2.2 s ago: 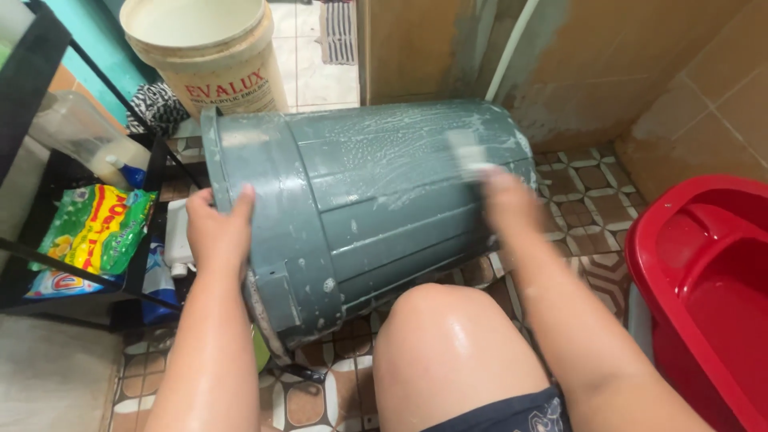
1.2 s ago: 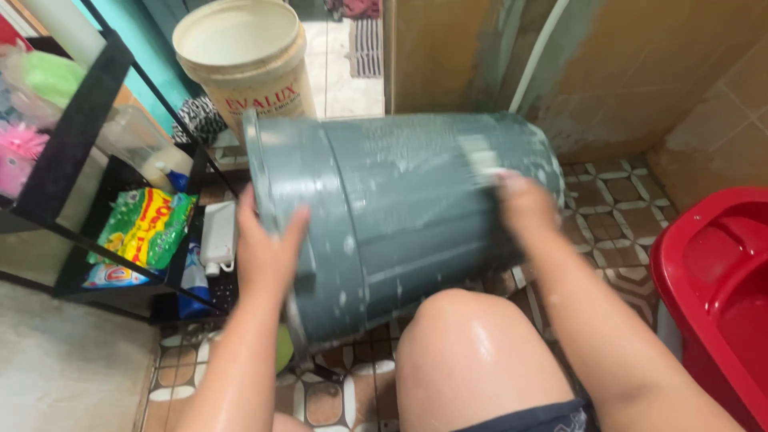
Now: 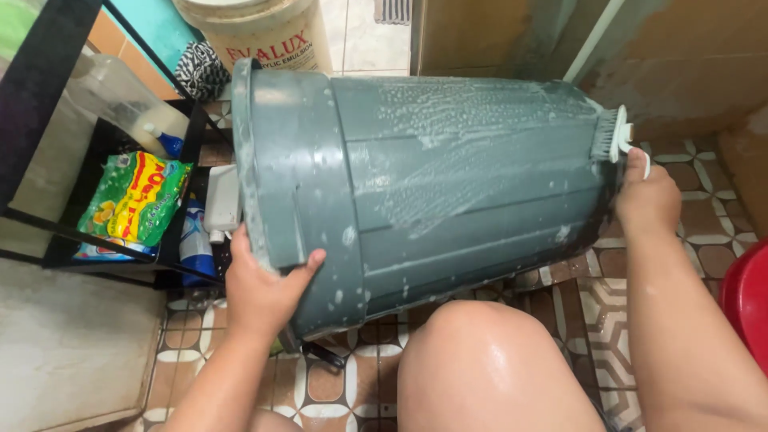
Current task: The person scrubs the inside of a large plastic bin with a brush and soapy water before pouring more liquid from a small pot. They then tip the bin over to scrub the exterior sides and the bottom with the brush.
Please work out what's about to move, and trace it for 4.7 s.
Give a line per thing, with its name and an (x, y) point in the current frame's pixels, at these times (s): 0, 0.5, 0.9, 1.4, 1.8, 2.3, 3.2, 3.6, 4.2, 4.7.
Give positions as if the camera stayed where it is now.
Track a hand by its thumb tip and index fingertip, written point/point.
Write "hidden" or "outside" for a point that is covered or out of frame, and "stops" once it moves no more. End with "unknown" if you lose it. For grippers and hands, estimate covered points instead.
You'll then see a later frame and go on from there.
large gray-green plastic bin: (422, 190) (419, 202) (420, 196) (413, 196) (420, 194) (417, 194) (402, 193) (401, 188) (388, 189) (394, 188)
white scrub brush: (619, 142) (593, 142) (403, 194) (416, 177) (575, 119) (571, 123) (497, 184) (531, 200) (611, 171) (587, 163)
left hand: (317, 249)/(257, 212) (305, 171)/(234, 140) (293, 165)/(233, 147) (288, 165)/(227, 147) (299, 161)/(228, 140) (293, 154)/(231, 141) (254, 149)/(225, 147) (255, 134)/(231, 134) (249, 130)/(228, 134) (487, 179)/(460, 125)
right hand: (623, 145)/(621, 170) (585, 148)/(589, 167) (440, 198)/(453, 186) (443, 200)/(460, 192) (572, 126)/(586, 150) (564, 131)/(563, 147) (525, 198)/(518, 197) (564, 210)/(576, 216) (623, 195)/(623, 212) (592, 191)/(604, 200)

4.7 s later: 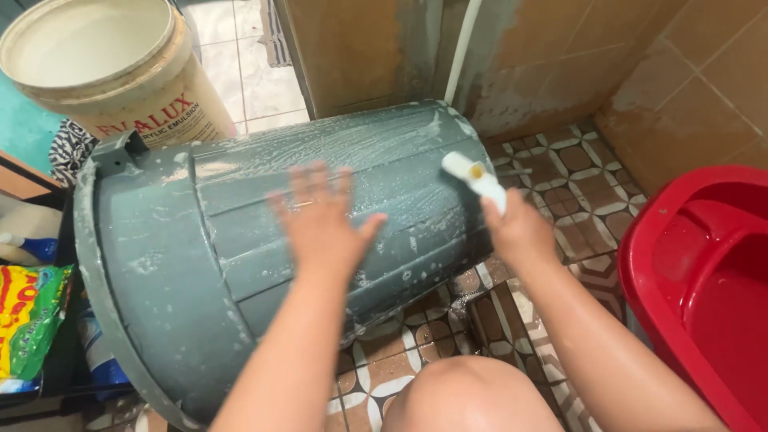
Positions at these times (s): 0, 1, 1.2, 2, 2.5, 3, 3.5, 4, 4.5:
large gray-green plastic bin: (282, 246) (278, 250) (282, 248) (280, 253) (300, 245) (320, 243) (302, 252) (352, 191) (241, 194)
white scrub brush: (476, 178) (425, 208) (505, 175) (516, 194) (515, 214) (517, 210) (519, 185) (590, 47) (262, 16)
left hand: (376, 218)/(338, 168) (405, 214)/(374, 163) (404, 211)/(374, 161) (406, 210)/(373, 160) (230, 232)/(142, 203) (121, 289)/(103, 300) (67, 358)/(68, 364) (154, 331)/(155, 332) (114, 164)/(107, 122)
right hand: (486, 205)/(502, 210) (461, 215)/(473, 218) (510, 190)/(510, 206) (524, 211)/(529, 227) (524, 231)/(523, 250) (514, 217)/(506, 219) (519, 190)/(504, 190) (573, 104)/(565, 84) (285, 181)/(303, 152)

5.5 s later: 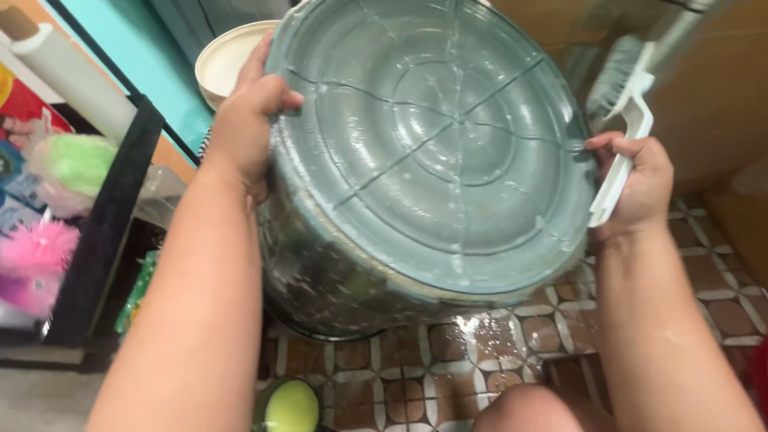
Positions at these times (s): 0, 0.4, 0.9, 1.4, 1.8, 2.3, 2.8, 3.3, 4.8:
large gray-green plastic bin: (426, 162) (413, 113) (403, 143) (371, 109) (384, 137) (305, 132) (288, 145) (299, 157) (293, 220)
white scrub brush: (626, 108) (634, 104) (618, 180) (524, 46) (583, 77) (543, 151) (479, 242) (523, 106) (308, 69)
left hand: (283, 91)/(278, 26) (271, 93)/outside (311, 124)/(250, 75) (211, 99)/(207, 49) (215, 130)/(196, 98) (230, 180)/(174, 145) (268, 202)/(233, 160) (254, 223)/(207, 185) (267, 362)/(181, 378)
right hand: (628, 141)/(601, 144) (621, 150)/(600, 154) (614, 213)/(608, 211) (522, 80)/(493, 105) (545, 109)/(530, 122) (534, 203)/(529, 214) (475, 298)/(491, 311) (520, 132)/(527, 176) (311, 96)/(327, 84)

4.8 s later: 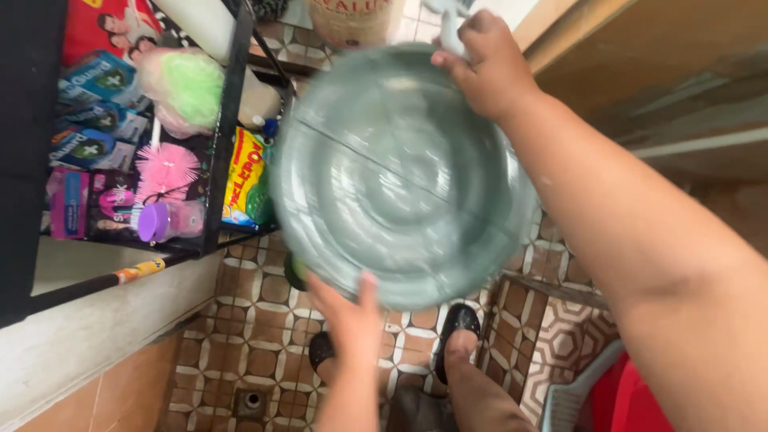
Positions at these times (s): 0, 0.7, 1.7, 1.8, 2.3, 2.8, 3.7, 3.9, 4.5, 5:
large gray-green plastic bin: (402, 175) (433, 164) (440, 174) (445, 177) (424, 173) (455, 218) (452, 213) stops
white scrub brush: (449, 18) (464, 288) (488, 283) (469, 307) (537, 139) (392, 134) (358, 224) (370, 301) (405, 217) (355, 226)
left hand: (375, 276)/(309, 268) (371, 228)/(347, 196) (373, 233)/(351, 203) (375, 232)/(352, 201) (319, 169)/(282, 149) (358, 248)/(327, 236) (246, 281)/(302, 238) (242, 271)/(294, 228) (346, 238)/(316, 217) (346, 236)/(317, 217)
right hand: (444, 56)/(459, 38) (482, 317)/(487, 316) (492, 314)/(498, 308) (487, 326)/(497, 319) (546, 159)/(545, 169) (412, 141)/(431, 140) (363, 247)/(391, 243) (384, 319)/(406, 308) (415, 248)/(437, 242) (375, 229)/(406, 217)

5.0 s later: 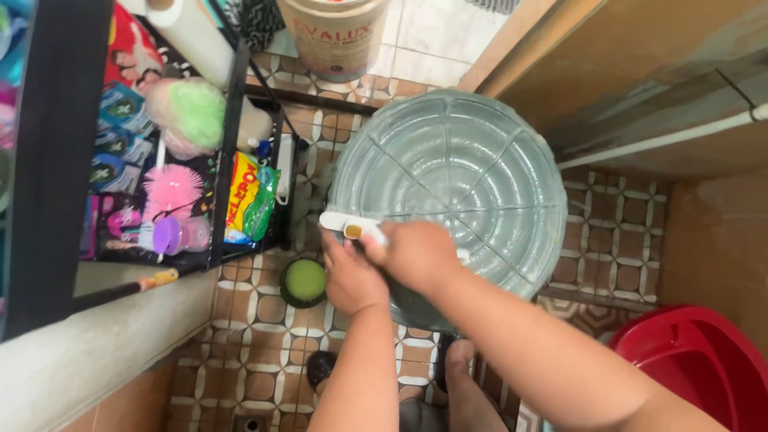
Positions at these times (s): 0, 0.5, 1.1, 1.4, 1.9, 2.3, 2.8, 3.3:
white scrub brush: (356, 229) (428, 241) (544, 217) (504, 274) (560, 249) (552, 222) (496, 197) (378, 211)
right hand: (376, 231)/(403, 221) (444, 251)/(469, 253) (522, 243)/(545, 255) (509, 294)/(532, 300) (541, 281)/(560, 286) (524, 255)/(549, 264) (481, 228)/(512, 237) (401, 213)/(426, 210)

